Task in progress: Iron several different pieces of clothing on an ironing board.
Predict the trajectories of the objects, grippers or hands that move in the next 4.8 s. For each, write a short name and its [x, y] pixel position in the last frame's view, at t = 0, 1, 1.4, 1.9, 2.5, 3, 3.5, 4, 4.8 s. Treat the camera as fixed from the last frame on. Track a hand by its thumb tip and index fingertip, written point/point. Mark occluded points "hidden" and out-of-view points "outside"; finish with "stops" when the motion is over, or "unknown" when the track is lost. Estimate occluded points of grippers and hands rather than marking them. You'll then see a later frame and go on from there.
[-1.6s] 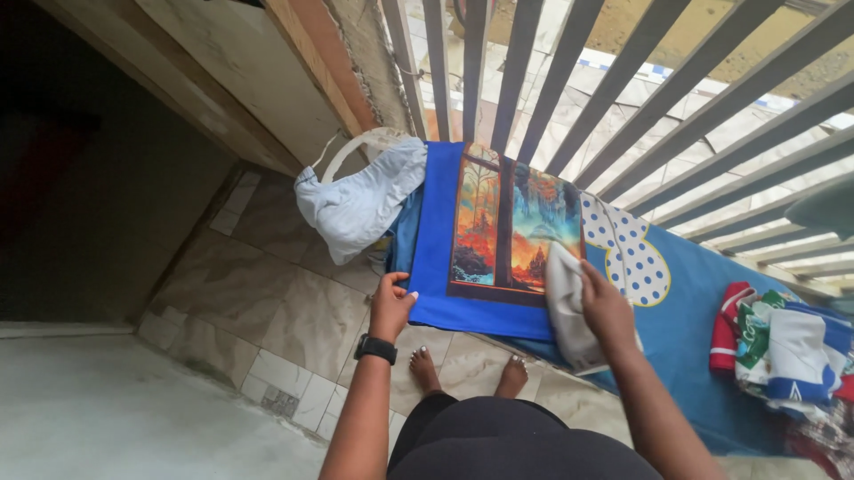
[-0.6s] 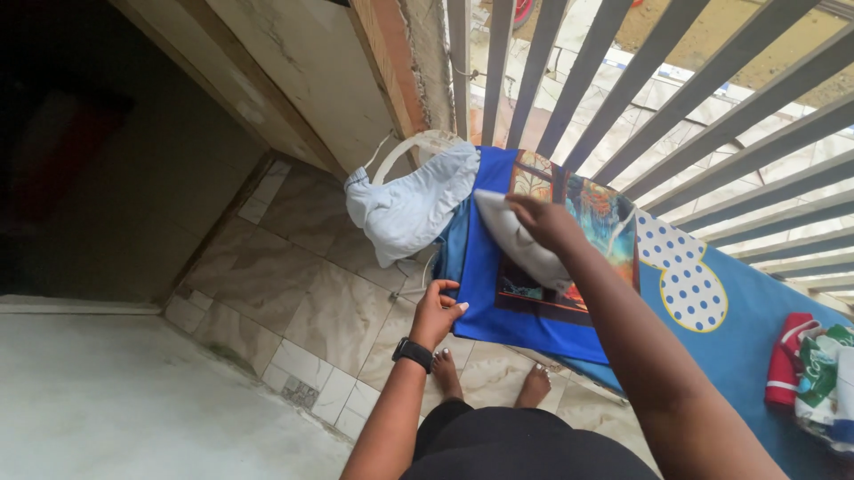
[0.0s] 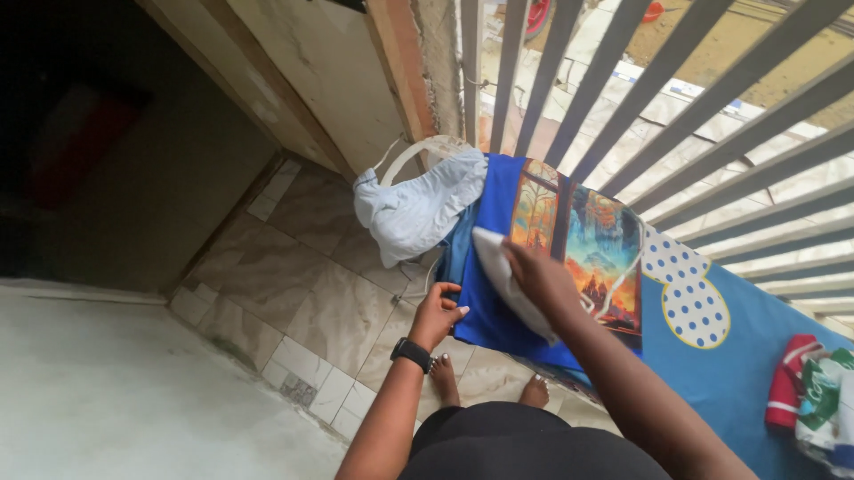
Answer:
white electric iron: [514, 284] [543, 343] [485, 329] [564, 365] [621, 354] [633, 303] [531, 326] [537, 260] [633, 333]
blue T-shirt with arched window print: [560, 251] [551, 256] [564, 273] [564, 273] [564, 273] [564, 273] [558, 276] [550, 285] [552, 276]
left hand: [468, 311]/[458, 290] [454, 334]/[442, 307] [429, 342]/[418, 317] [517, 320]/[510, 291] [523, 326]/[507, 288] [505, 317]/[496, 286] [469, 274]/[457, 251] stops
right hand: [508, 259]/[507, 242] [526, 343]/[515, 319] [469, 335]/[455, 314] [549, 354]/[546, 329] [627, 319]/[629, 304] [649, 260]/[650, 253] [519, 297]/[519, 283] [539, 226]/[542, 213] [636, 302]/[637, 288]

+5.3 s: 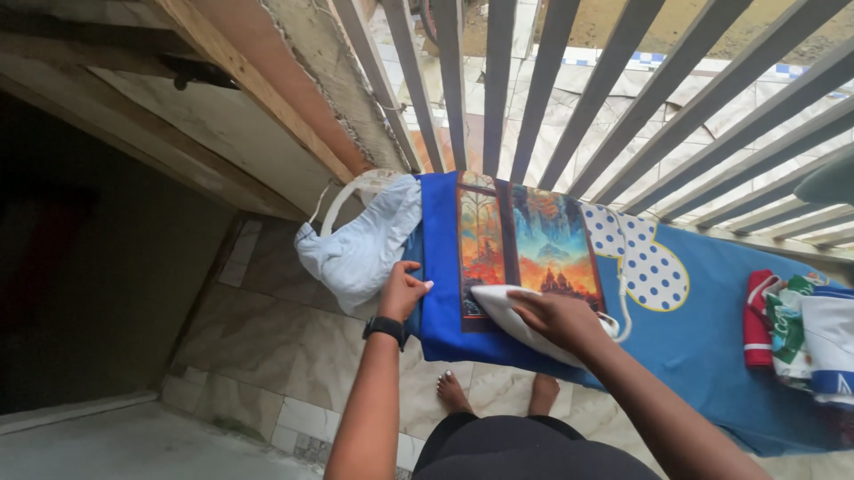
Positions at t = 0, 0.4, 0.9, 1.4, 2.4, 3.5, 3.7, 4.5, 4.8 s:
white electric iron: [530, 321] [470, 245] [471, 293] [535, 342] [709, 326] [718, 331] stops
blue T-shirt with arched window print: [508, 261] [505, 264] [505, 264] [505, 264] [505, 264] [508, 276] [510, 275] [528, 293] [527, 305]
left hand: [431, 284]/[415, 267] [432, 330]/[412, 297] [430, 334]/[409, 297] [466, 315]/[454, 292] [493, 325]/[466, 291] [437, 260]/[416, 245] [440, 259]/[425, 250] [454, 345]/[448, 335] [451, 363]/[446, 350]
right hand: [518, 313]/[510, 294] [455, 224]/[458, 209] [452, 282]/[447, 265] [511, 342]/[501, 320] [735, 284]/[711, 289] [576, 277]/[595, 271] [596, 271]/[593, 270] [621, 371]/[618, 367] [616, 387]/[621, 382]

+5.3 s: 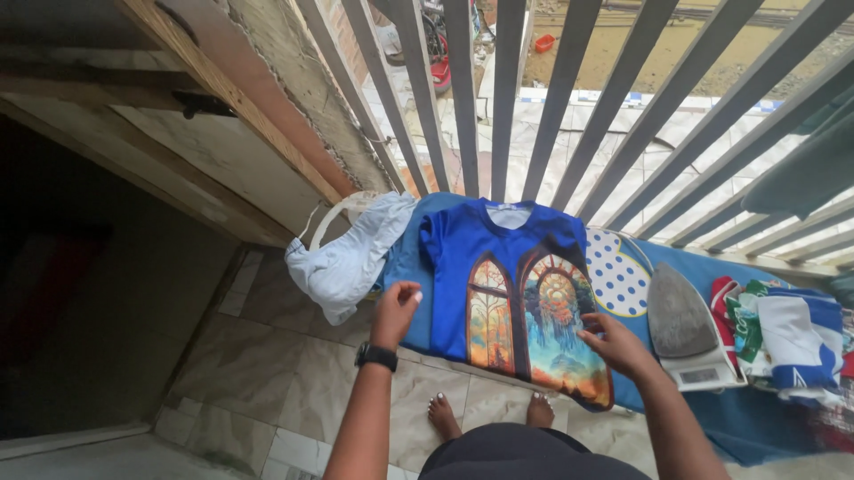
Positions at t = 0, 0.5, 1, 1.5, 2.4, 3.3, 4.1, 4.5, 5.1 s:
blue T-shirt with arched window print: [516, 300] [511, 298] [526, 288] [534, 303] [534, 303] [535, 304] [528, 301] stops
left hand: [420, 295]/[416, 287] [436, 251]/[425, 236] [460, 261]/[454, 249] [448, 248]/[437, 249] [433, 237]/[433, 238] [428, 229]/[430, 239] [422, 238]/[408, 200] [422, 236]/[424, 213] [413, 234]/[416, 216]
right hand: [579, 334]/[585, 318] [552, 323]/[545, 315] [457, 243]/[454, 239] [457, 257]/[470, 257] [465, 247]/[469, 242] [448, 263]/[457, 251] [451, 273]/[457, 262] stops

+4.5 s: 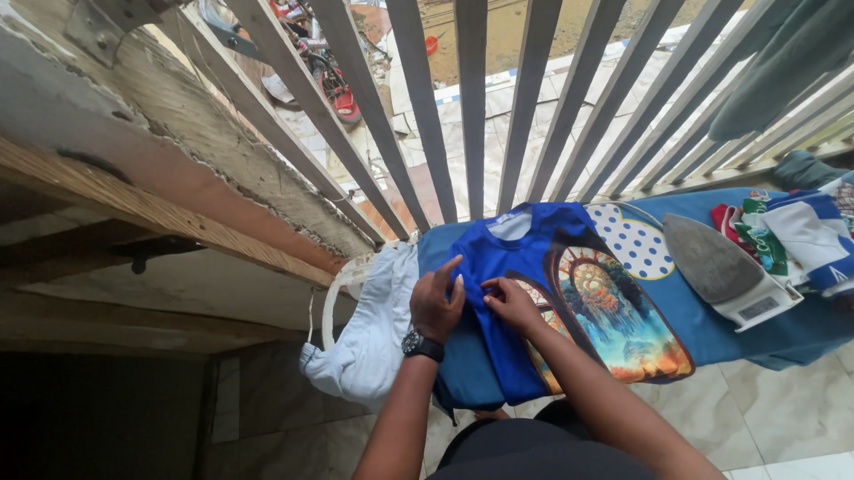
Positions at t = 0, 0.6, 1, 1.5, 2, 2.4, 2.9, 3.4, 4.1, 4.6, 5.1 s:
blue T-shirt with arched window print: [567, 293] [563, 293] [566, 294] [557, 290] [544, 293] [561, 299] [561, 305] [551, 308] [556, 307] [563, 304] [562, 303]
left hand: [459, 278]/[454, 254] [440, 277]/[433, 257] [449, 282]/[427, 255] [438, 276]/[411, 262] [471, 322]/[439, 314] [491, 332]/[463, 323] [482, 319]/[466, 330] [479, 312]/[469, 324] stops
right hand: [484, 299]/[484, 286] [488, 297]/[488, 286] [488, 299]/[488, 287] [550, 278]/[547, 265] [628, 295]/[639, 283] [643, 289]/[642, 283] [629, 255]/[620, 250] [586, 255]/[584, 255] [594, 235]/[585, 241] [643, 211]/[639, 206] [638, 211]/[634, 202]

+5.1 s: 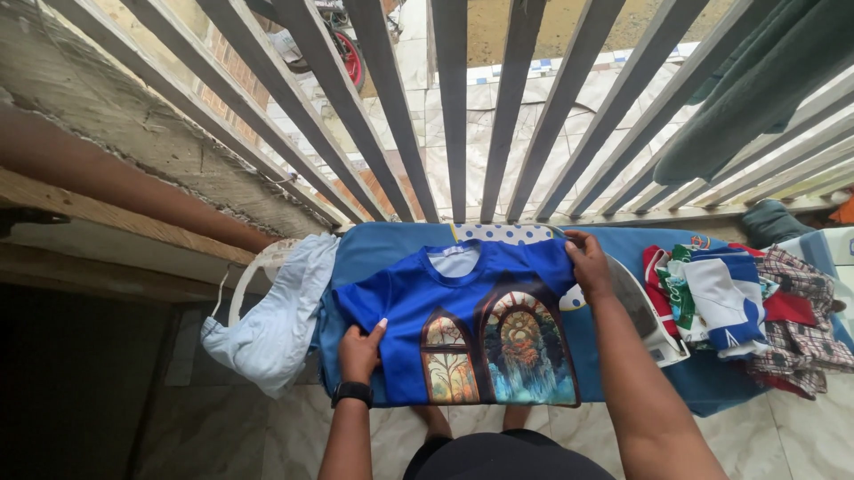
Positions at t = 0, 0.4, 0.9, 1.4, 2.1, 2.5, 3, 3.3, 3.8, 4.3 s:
blue T-shirt with arched window print: [472, 324] [474, 324] [474, 323] [471, 322] [471, 324] [473, 332] [452, 323] stops
left hand: [386, 321]/[377, 332] [388, 321]/[379, 332] [388, 319]/[379, 330] [386, 318]/[377, 329] [384, 321]/[376, 332] [394, 301]/[378, 293] [512, 281]/[526, 262] [513, 263]/[528, 249] [510, 285]/[518, 272] [524, 258]/[524, 251]
right hand: [568, 243]/[567, 232] [582, 244]/[578, 233] [559, 273]/[552, 253] [558, 268]/[551, 241] [566, 247]/[568, 243] [558, 258]/[554, 254] [529, 310]/[524, 294] [530, 308]/[522, 288] [533, 306]/[535, 298] [530, 309]/[537, 299]

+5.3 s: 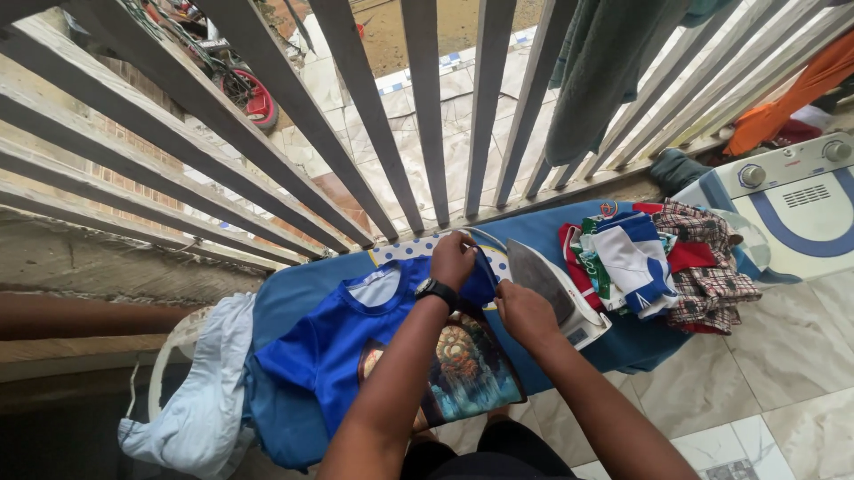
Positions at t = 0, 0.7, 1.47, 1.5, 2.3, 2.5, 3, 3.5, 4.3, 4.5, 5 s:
white electric iron: [554, 291] [561, 285] [539, 282] [536, 284] [442, 289] [465, 279] [492, 299] [439, 289] [388, 360] [353, 349] [339, 327]
blue T-shirt with arched window print: [394, 347] [420, 337] [420, 337] [420, 337] [417, 343] [415, 340] stops
left hand: [474, 248]/[471, 244] [371, 323]/[364, 312] [331, 375]/[320, 370] [332, 372]/[321, 368] [335, 367]/[326, 382] [334, 366]/[327, 382] [331, 361]/[324, 374] [331, 363]/[325, 373] [305, 362]/[297, 365] [311, 360]/[305, 356] [302, 362]/[278, 351]
right hand: [495, 300]/[502, 294] [580, 270]/[582, 264] [539, 266]/[547, 251] [532, 270]/[543, 251] [438, 249]/[438, 234] [463, 241]/[466, 227] [494, 268]/[497, 248] [439, 252]/[439, 236] [398, 336]/[386, 311] [355, 317]/[349, 297] [339, 292]/[339, 272]

